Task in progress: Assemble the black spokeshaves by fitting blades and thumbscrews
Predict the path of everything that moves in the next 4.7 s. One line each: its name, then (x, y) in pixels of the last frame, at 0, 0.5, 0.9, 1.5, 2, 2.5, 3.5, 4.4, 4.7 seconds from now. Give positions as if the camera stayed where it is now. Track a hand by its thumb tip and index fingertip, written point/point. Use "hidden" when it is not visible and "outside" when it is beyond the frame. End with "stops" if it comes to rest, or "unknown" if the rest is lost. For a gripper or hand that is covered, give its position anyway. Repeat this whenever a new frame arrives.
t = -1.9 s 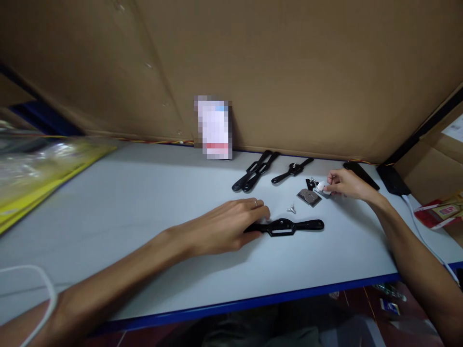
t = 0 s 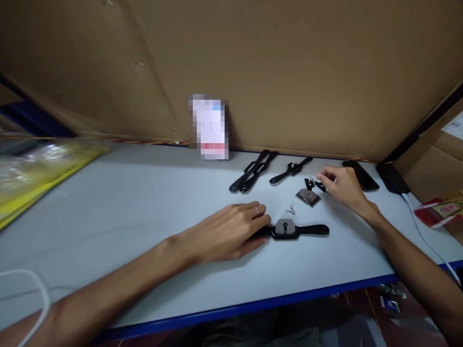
black cap plate: hidden hidden (333, 186) (332, 186) (287, 221) (286, 230) stops
silver thumbscrew: (291, 209) (291, 209) (291, 209) (291, 209) hidden hidden (294, 206) (282, 222) (282, 220)
left hand: (268, 236)/(263, 233) (269, 236)/(262, 233) (268, 238)/(261, 233) (265, 237)/(261, 233) (266, 236)/(261, 232) (267, 236)/(262, 231) (266, 230)/(260, 234) stops
right hand: (318, 176)/(318, 183) (324, 182)/(324, 185) (331, 180)/(333, 181) (335, 183)/(337, 185) (290, 213)/(292, 218) (285, 224)/(287, 229) (297, 209)/(290, 207) (282, 221)/(278, 225) (283, 219)/(278, 223)

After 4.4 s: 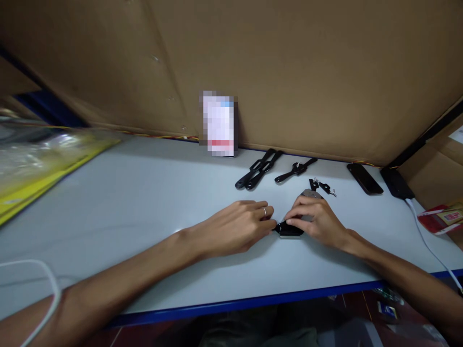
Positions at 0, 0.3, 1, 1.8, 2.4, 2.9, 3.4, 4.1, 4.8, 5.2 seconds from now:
left hand: (266, 224)/(264, 232) (269, 224)/(265, 231) (269, 225)/(264, 232) (269, 227)/(264, 232) (268, 227)/(266, 231) (268, 226)/(266, 231) (268, 226)/(266, 231) (269, 227)/(265, 231) (271, 228)/(277, 223) (270, 229)/(272, 226)
right hand: (286, 220)/(282, 223) (287, 218)/(282, 222) (289, 214)/(296, 223) (289, 217)/(296, 227) (287, 220)/(307, 234) (285, 220)/(301, 234) (287, 216)/(304, 230) (289, 209)/(309, 227) (299, 218)/(294, 215) (306, 218)/(294, 225)

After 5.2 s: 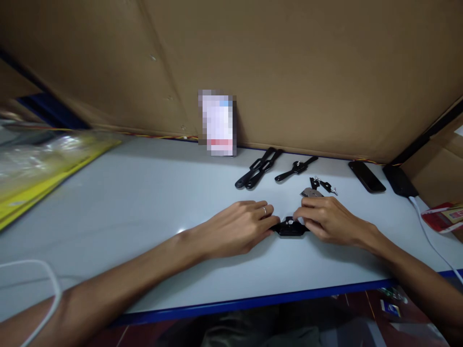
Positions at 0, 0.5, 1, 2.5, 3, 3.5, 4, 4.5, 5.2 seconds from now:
right hand: (306, 218)/(294, 224) (309, 216)/(301, 225) (305, 230)/(299, 224) (301, 228)/(290, 224) (302, 228)/(284, 216) (302, 228)/(288, 219) (305, 226)/(299, 229) (306, 227)/(299, 229) (301, 218)/(290, 217)

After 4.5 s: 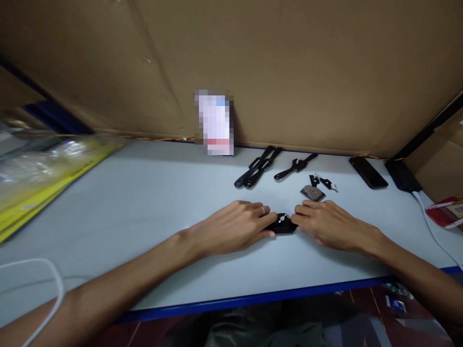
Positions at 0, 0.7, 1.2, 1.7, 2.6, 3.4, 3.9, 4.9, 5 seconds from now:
black spokeshave body: (284, 225) (286, 225) (285, 227) (285, 227) (285, 227) (285, 225) (274, 218) (278, 194) (285, 189)
black cap plate: (284, 225) (285, 228) (285, 228) (285, 228) (285, 228) (285, 228) (274, 217) (278, 192) (285, 186)
silver thumbscrew: (282, 219) (283, 220) (284, 219) (284, 220) (285, 219) (284, 217) (271, 210) (277, 187) (284, 181)
grey slotted blade: (313, 193) (313, 193) (313, 193) (313, 193) (313, 193) (313, 193) (311, 190) (328, 203) (329, 204)
left hand: (274, 231)/(265, 227) (275, 232)/(265, 227) (274, 231)/(269, 227) (275, 230)/(268, 228) (275, 231)/(267, 229) (274, 231)/(266, 229) (262, 225)/(252, 225) (250, 186)/(257, 179) (252, 187)/(258, 180)
right hand: (306, 224)/(299, 226) (300, 215)/(289, 215) (286, 218)/(286, 220) (284, 220)/(287, 221) (282, 219)/(291, 220) (281, 218)/(289, 219) (307, 194)/(302, 187) (283, 223)/(271, 204) (289, 214)/(278, 197)

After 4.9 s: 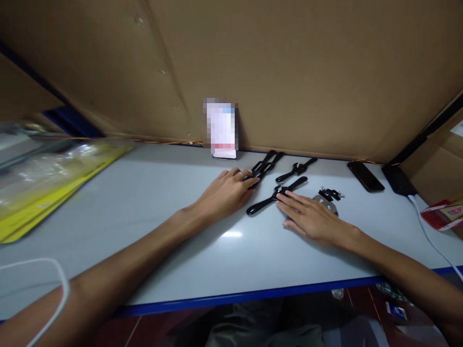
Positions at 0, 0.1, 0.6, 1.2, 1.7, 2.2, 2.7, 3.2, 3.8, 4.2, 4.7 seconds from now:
black spokeshave body: (279, 196) (286, 191) (316, 175) stops
black cap plate: (279, 194) (286, 189) (315, 174) stops
silver thumbscrew: (279, 189) (286, 184) (314, 171) stops
black spokeshave body: (267, 168) (268, 168) (275, 189) (286, 219) (291, 222) stops
grey slotted blade: (327, 205) (327, 206) (329, 208) (329, 207) (313, 206) (297, 206) (291, 220) stops
grey slotted blade: (319, 200) (317, 200) (307, 201) stops
left hand: (253, 189)/(260, 181) (254, 190)/(260, 183) (272, 219)/(276, 219) (268, 218)/(273, 218) (272, 224)/(276, 224) (271, 225)/(270, 227) (272, 224)/(270, 226) (272, 225)/(268, 227) stops
right hand: (284, 224)/(273, 206) (290, 215)/(280, 199) (317, 181)/(311, 183) (329, 202)/(337, 200) (314, 212)/(318, 202) (301, 206)/(300, 202) (292, 215)/(298, 218) (292, 215)/(296, 219) (293, 215)/(297, 218) (293, 212)/(297, 217) (314, 196)/(318, 198)

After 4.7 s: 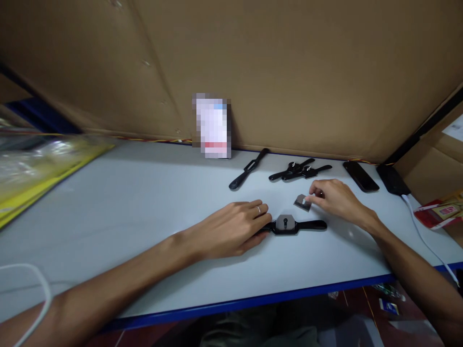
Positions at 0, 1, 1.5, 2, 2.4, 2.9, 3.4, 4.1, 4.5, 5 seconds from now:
black cap plate: (313, 197) (298, 208) (286, 225) stops
silver thumbscrew: hidden hidden hidden (315, 187) (316, 186) (293, 207) (286, 216) stops
left hand: (267, 230)/(263, 229) (266, 230)/(262, 230) (266, 231)/(262, 229) (266, 229)/(266, 229) (266, 229)/(265, 230) (263, 224)/(258, 232) (259, 221)/(261, 230) (260, 221)/(259, 232) stops
right hand: (309, 196)/(313, 198) (301, 201)/(305, 208) (297, 201)/(298, 207) (328, 181)/(325, 182) (320, 188)/(312, 186) (298, 205)/(288, 205) (291, 216)/(277, 219) (292, 217)/(282, 226) (283, 217)/(282, 223) (285, 213)/(290, 220)

